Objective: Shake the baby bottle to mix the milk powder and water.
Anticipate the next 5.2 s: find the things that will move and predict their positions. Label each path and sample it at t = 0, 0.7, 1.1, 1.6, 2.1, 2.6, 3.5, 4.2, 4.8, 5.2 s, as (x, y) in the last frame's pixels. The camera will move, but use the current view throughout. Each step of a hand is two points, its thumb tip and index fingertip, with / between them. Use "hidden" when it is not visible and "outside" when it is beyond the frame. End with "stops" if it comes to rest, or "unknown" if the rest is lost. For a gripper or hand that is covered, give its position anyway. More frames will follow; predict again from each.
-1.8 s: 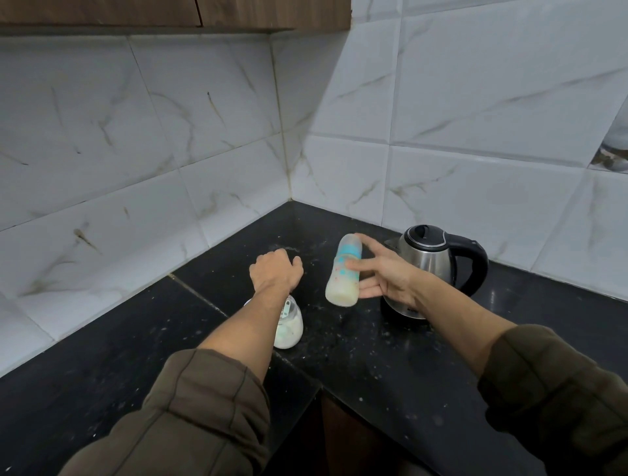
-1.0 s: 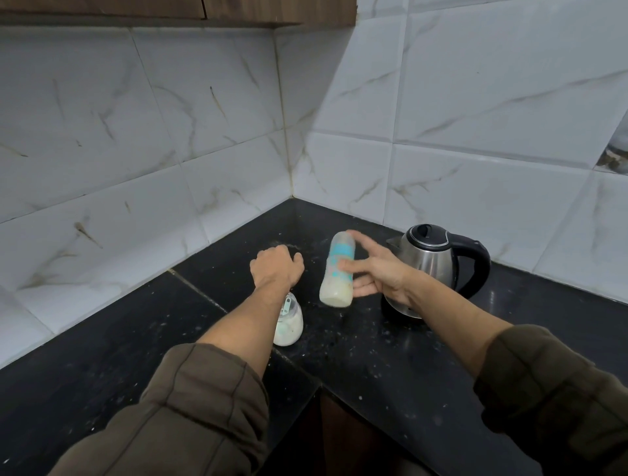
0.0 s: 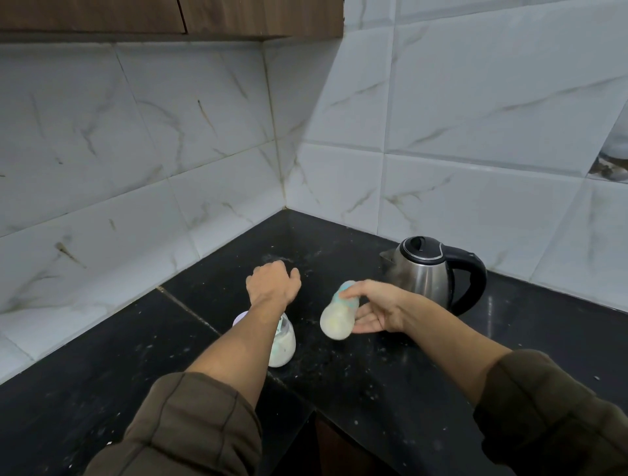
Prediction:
baby bottle with blue collar: (341, 311) (338, 318) (338, 317) (329, 287) (327, 302) (336, 289) (332, 294) (328, 282) (332, 285) (343, 296)
right hand: (336, 302)/(344, 296) (334, 303)/(338, 297) (333, 303)/(333, 292) (326, 290)/(330, 254) (324, 299)/(322, 261) (335, 281)/(337, 267) (329, 284)/(332, 275) (324, 286)/(329, 252) (332, 281)/(343, 249) (339, 292)/(356, 258)

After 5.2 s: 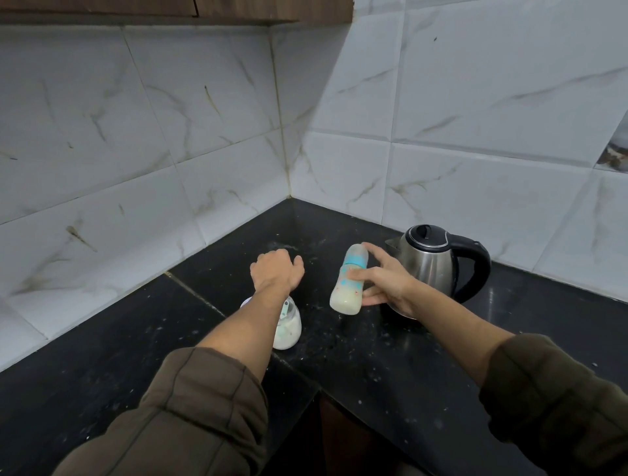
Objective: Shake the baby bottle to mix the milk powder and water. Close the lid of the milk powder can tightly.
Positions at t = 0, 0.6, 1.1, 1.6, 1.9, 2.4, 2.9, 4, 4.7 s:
baby bottle with blue collar: (349, 281) (349, 298) (347, 289) stops
round lavender lid: (246, 302) (246, 302) (246, 302) (246, 302) (246, 304) (237, 270) (261, 279) (268, 309) (268, 305)
left hand: (296, 256)/(286, 267) (290, 263)/(280, 274) (269, 251)/(264, 261) (227, 259)/(225, 261) (220, 266)/(220, 269) (221, 264)/(221, 270) (237, 302)/(240, 288) (292, 330)/(264, 308) (293, 330)/(266, 310)
right hand: (346, 277)/(362, 245) (344, 307)/(356, 279) (323, 243)/(341, 217) (253, 291)/(250, 271) (252, 317)/(247, 294) (240, 287)/(243, 264) (257, 290)/(279, 281) (262, 318)/(290, 302) (265, 319)/(282, 293)

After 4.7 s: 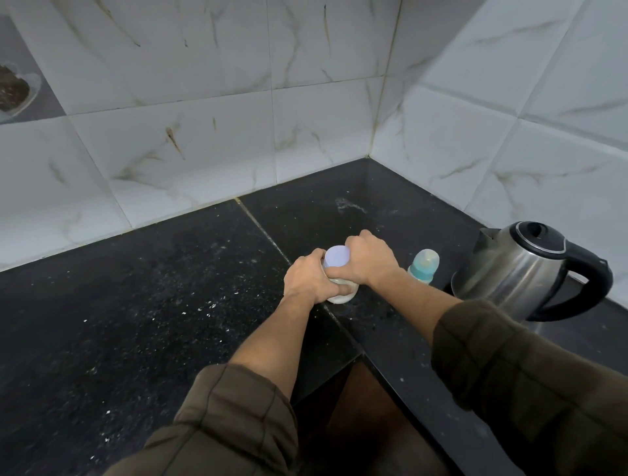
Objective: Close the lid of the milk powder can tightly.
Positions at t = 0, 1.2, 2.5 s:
glass jar of milk powder: (341, 283) (340, 282) (419, 233)
round lavender lid: (339, 257) (340, 259) (423, 217)
left hand: (353, 289)/(328, 261) (352, 290)/(333, 257) (401, 243)/(378, 210)
right hand: (328, 270)/(349, 250) (323, 262)/(346, 247) (408, 226)/(434, 215)

